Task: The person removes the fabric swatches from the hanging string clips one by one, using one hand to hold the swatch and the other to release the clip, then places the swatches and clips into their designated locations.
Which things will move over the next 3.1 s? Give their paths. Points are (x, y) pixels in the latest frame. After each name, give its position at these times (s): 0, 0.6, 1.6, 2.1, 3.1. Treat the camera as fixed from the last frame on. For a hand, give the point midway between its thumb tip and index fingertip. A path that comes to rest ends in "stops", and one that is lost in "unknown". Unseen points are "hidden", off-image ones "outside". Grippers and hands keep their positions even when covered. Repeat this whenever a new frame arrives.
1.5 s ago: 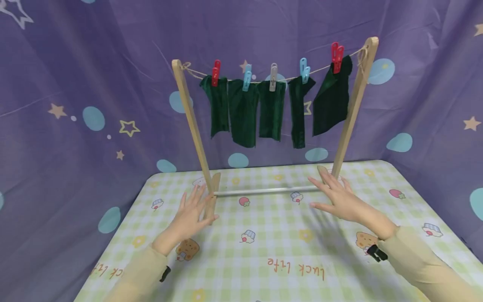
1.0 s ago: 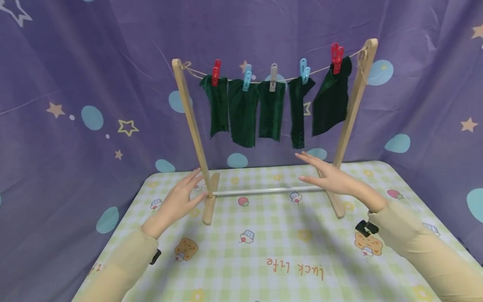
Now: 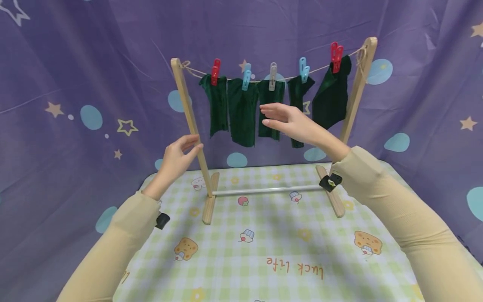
left hand: (196, 141) (201, 130) (206, 125) (203, 126) (202, 130)
right hand: (257, 114) (236, 89) (218, 69) (215, 70) (206, 73)

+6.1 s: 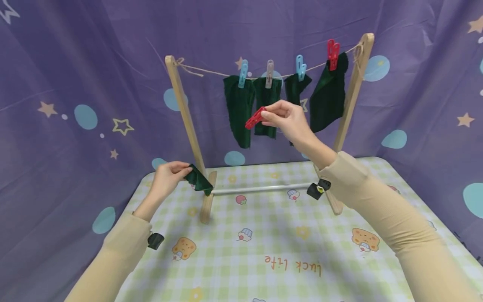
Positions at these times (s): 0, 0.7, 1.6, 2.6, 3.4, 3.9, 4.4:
small dark green fabric swatch: (198, 180) (192, 194) (180, 198) (179, 216) (175, 230) (171, 236) (170, 238)
red clothespin: (255, 118) (281, 151) (307, 186) (316, 199) (313, 201) stops
left hand: (185, 167) (180, 181) (167, 184) (163, 211) (156, 234) (152, 245) (148, 249)
right hand: (257, 112) (281, 149) (306, 183) (316, 197) (313, 200) stops

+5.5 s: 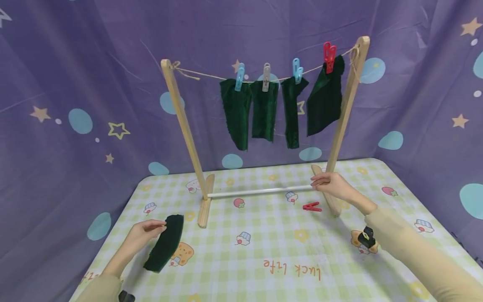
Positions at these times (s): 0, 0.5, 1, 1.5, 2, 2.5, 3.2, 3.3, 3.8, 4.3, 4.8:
left hand: (160, 224) (178, 202) (193, 179) (206, 158) (212, 141) (215, 127) (218, 122) (219, 122) (223, 125) (225, 132) (226, 135)
right hand: (308, 183) (297, 163) (285, 145) (273, 128) (263, 104) (254, 85) (245, 71) (245, 71) (240, 68) (237, 69) (235, 70)

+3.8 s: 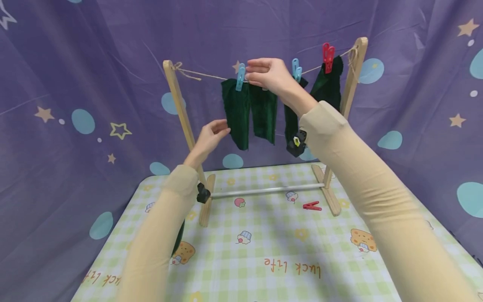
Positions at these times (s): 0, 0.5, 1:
left hand: (224, 125) (226, 132) (227, 135)

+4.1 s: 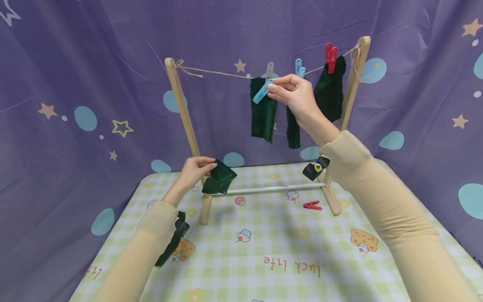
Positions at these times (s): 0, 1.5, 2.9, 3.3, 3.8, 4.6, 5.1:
long dark green fabric swatch: (219, 178) (194, 196) (190, 213) (188, 225) (185, 235) (183, 245) (183, 247)
light blue clothespin: (263, 91) (292, 160) (309, 200) (309, 204) (310, 209) (311, 212) (312, 214)
left hand: (211, 163) (182, 183) (179, 201) (177, 214) (173, 230) (166, 249) (165, 256)
right hand: (265, 85) (291, 157) (309, 197) (310, 201) (312, 205) (314, 210) (315, 212)

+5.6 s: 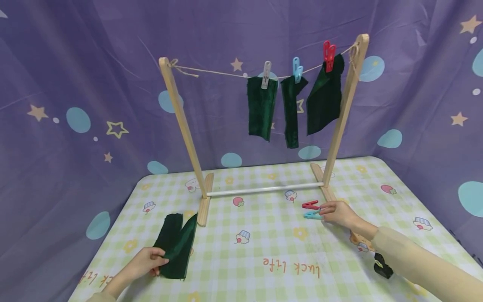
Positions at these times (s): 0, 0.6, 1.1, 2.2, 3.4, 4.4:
left hand: (162, 259) (167, 229) (181, 199) (220, 151) (239, 127) (246, 127)
right hand: (316, 212) (311, 187) (305, 162) (288, 118) (270, 75) (264, 66)

